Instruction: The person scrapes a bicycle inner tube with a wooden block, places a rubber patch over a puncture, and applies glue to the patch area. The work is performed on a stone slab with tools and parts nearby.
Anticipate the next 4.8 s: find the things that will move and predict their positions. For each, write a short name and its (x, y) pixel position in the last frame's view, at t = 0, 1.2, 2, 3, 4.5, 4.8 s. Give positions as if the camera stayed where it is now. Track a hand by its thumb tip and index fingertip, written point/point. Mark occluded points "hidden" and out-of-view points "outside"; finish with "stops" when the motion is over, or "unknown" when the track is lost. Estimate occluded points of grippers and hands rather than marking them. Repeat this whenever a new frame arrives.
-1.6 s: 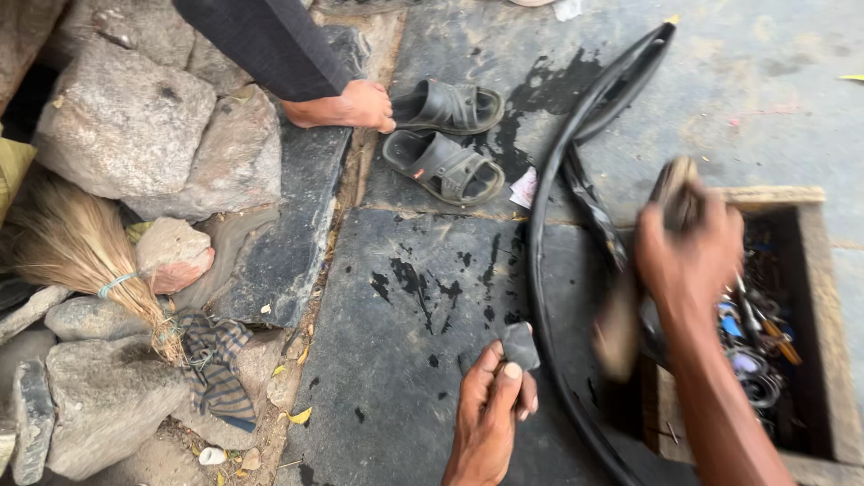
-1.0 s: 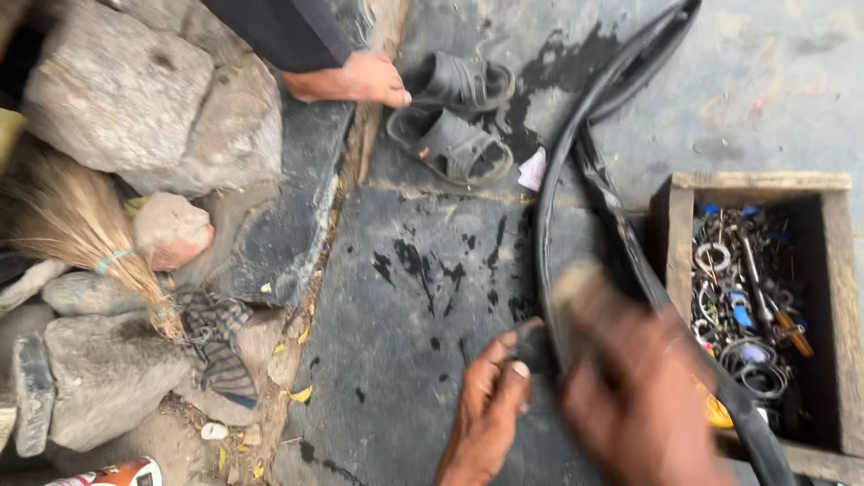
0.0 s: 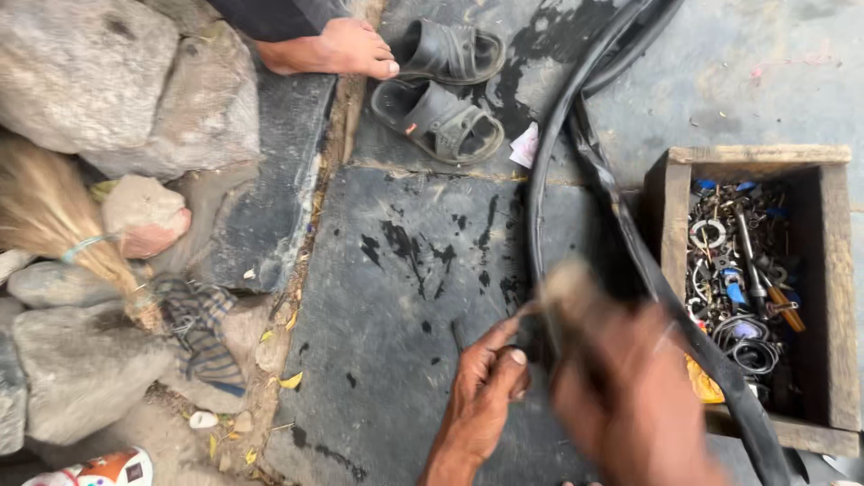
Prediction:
wooden sanding block: (610, 367) (629, 269) (724, 401) (669, 354) (650, 345) (606, 245)
small dark rubber patch: (529, 335) hidden (541, 338) (542, 332) (538, 322) (560, 357)
left hand: (523, 358)/(537, 318) (584, 380)/(602, 385) (539, 364)/(555, 362) (540, 355)/(556, 328) (531, 349)/(545, 318) (560, 374)/(578, 359)
right hand: (575, 350)/(578, 288) (626, 202)/(657, 157) (673, 332)/(712, 262) (647, 291)/(655, 249) (618, 286)/(632, 263) (614, 187)/(645, 151)

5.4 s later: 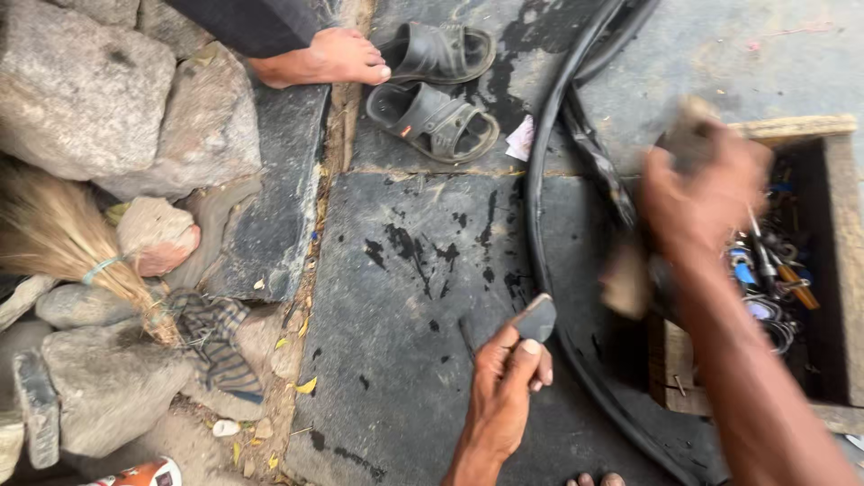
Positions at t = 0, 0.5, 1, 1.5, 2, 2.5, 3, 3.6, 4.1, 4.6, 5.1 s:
wooden sanding block: (661, 205) (645, 223) (671, 278) (573, 254) (570, 237) (583, 227) (603, 232) (643, 213) (633, 204) (623, 196) (607, 223)
small dark rubber patch: (535, 320) (542, 316) (550, 326) hidden hidden hidden (557, 338) (534, 328) (541, 332) (557, 337) (557, 350)
left hand: (534, 340)/(549, 309) (547, 345)/(558, 316) (539, 343)/(568, 328) (545, 351)/(560, 365) (535, 341)/(549, 350) (549, 343)/(563, 345) (558, 352)/(563, 367) (529, 350)/(543, 319) (535, 350)/(552, 314) (547, 355)/(562, 314) (553, 363)/(567, 355)
right hand: (638, 143)/(678, 115) (649, 146)/(685, 113) (650, 250)/(647, 190) (575, 202)/(602, 168) (575, 190)/(600, 154) (590, 168)/(621, 130) (612, 175)/(643, 142) (636, 137)/(685, 114) (640, 129)/(671, 102) (621, 134)/(655, 102) (616, 169)/(648, 139)

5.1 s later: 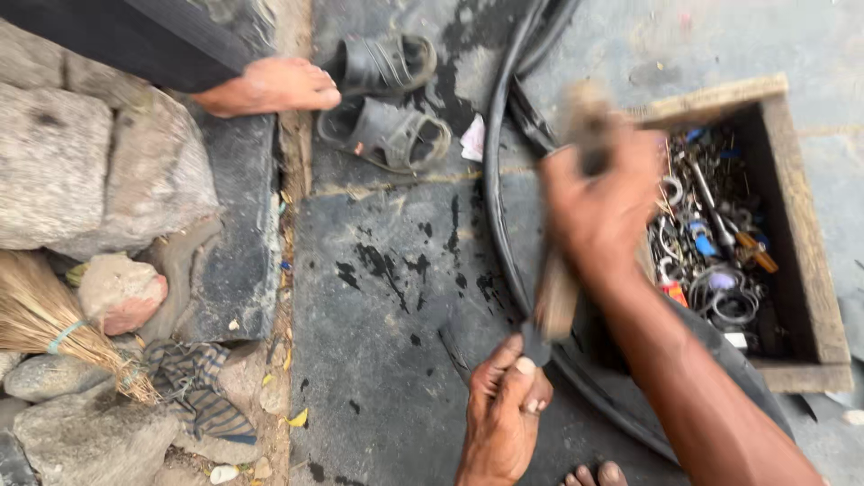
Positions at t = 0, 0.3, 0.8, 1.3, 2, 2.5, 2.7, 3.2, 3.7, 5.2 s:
wooden sanding block: (570, 212) (562, 385) (574, 342) (759, 189) (565, 379) (583, 373) (546, 258) (549, 267) (541, 286) (553, 329)
small dark rubber patch: (535, 344) (533, 341) (529, 335) (526, 329) (492, 317) (502, 316) hidden hidden hidden hidden
left hand: (532, 358)/(545, 348) (506, 350)/(521, 325) (556, 361)/(540, 327) (513, 347)/(535, 325) (496, 330)/(514, 304) (500, 330)/(519, 316) (541, 358)/(562, 365) (536, 367)/(559, 360) (530, 353)/(536, 361) (530, 365)/(557, 350)
right hand: (571, 157)/(599, 123) (543, 358)/(542, 296) (554, 318)/(544, 245) (627, 207)/(627, 121) (555, 375)/(537, 301) (567, 362)/(549, 295) (536, 211)/(553, 181) (537, 232)/(554, 194) (516, 237)/(533, 192) (525, 284)/(536, 229)

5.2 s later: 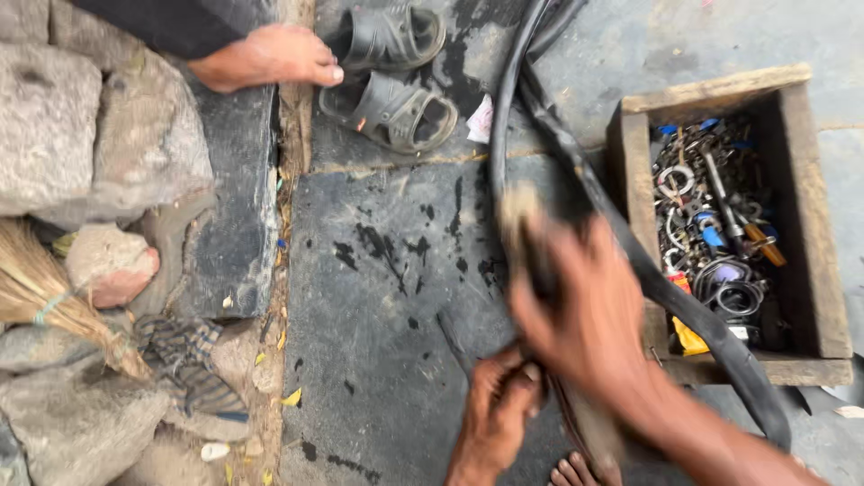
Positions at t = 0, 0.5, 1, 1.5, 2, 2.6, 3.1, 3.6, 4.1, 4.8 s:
wooden sanding block: (556, 331) (578, 371) (553, 383) (561, 385) (560, 396) (543, 346) (555, 367) (559, 381) (573, 351) (543, 317)
left hand: (531, 366)/(558, 351) (541, 375)/(554, 385) (506, 363)/(531, 351) (510, 353)/(526, 329) (512, 348)/(527, 339) (536, 371)/(546, 344) (518, 359)/(538, 331) (519, 361)/(547, 351) (551, 383)/(537, 352) (531, 371)/(553, 364)
right hand: (529, 284)/(542, 229) (574, 364)/(546, 303) (537, 375)/(533, 306) (552, 372)/(549, 304) (548, 371)/(534, 302) (527, 335)/(528, 273) (541, 355)/(544, 296) (541, 352)/(530, 283) (561, 351)/(546, 284) (535, 291)/(544, 241)

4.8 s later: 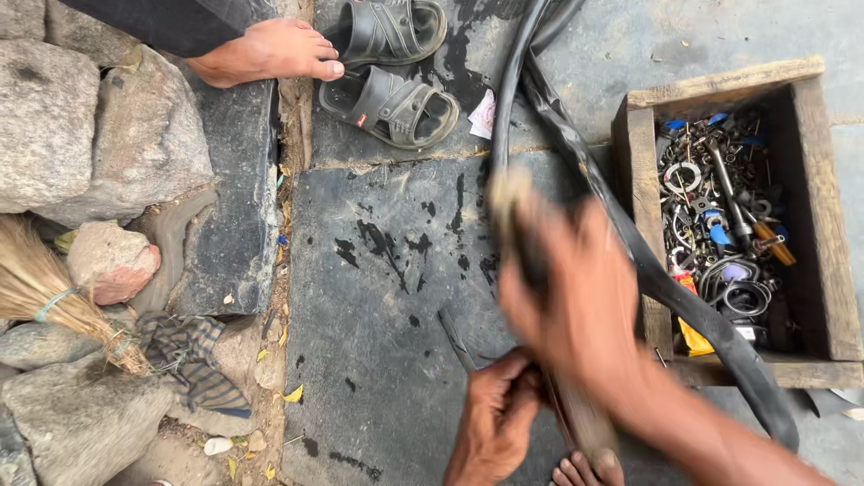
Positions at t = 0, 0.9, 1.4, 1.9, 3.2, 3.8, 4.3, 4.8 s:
wooden sanding block: (548, 317) (571, 399) (584, 396) (581, 347) (550, 242) (590, 206) (580, 208) (572, 215)
small dark rubber patch: hidden hidden (510, 334) hidden hidden (535, 341) (548, 349) hidden
left hand: (535, 373)/(558, 366) (520, 349)/(538, 342) (509, 349)/(527, 320) (555, 365)/(547, 364) (540, 365)/(555, 375) (527, 357)/(545, 322) (537, 358)/(549, 374) (543, 367)/(542, 332)
right hand: (540, 291)/(550, 241) (567, 370)/(552, 312) (563, 378)/(551, 306) (569, 332)/(562, 270) (542, 202)/(564, 166) (582, 136)/(606, 114) (572, 153)/(598, 119) (565, 163)/(607, 121)

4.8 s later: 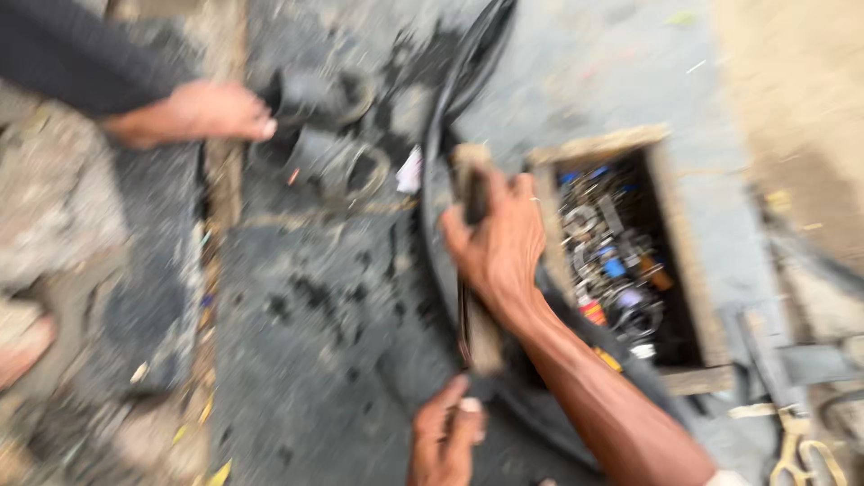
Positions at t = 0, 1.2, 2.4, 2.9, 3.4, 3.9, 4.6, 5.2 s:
wooden sanding block: (477, 257) (635, 248) (500, 420) (517, 389) (503, 361) (565, 341) (487, 377) (479, 333)
small dark rubber patch: hidden (465, 368) (434, 368) (445, 353) (442, 356) (439, 359) hidden hidden
left hand: (470, 402)/(466, 369) (456, 388)/(477, 374) (441, 373)/(456, 346) (447, 376)/(461, 345) (475, 382)/(479, 382) (435, 384)/(453, 365) (465, 394)/(483, 379) (488, 410)/(503, 399)
right hand: (465, 212)/(494, 176) (587, 205)/(598, 172) (486, 413)/(466, 346) (493, 361)/(480, 309) (492, 343)/(480, 282) (532, 287)/(531, 234) (478, 371)/(472, 316) (460, 302)/(467, 255)

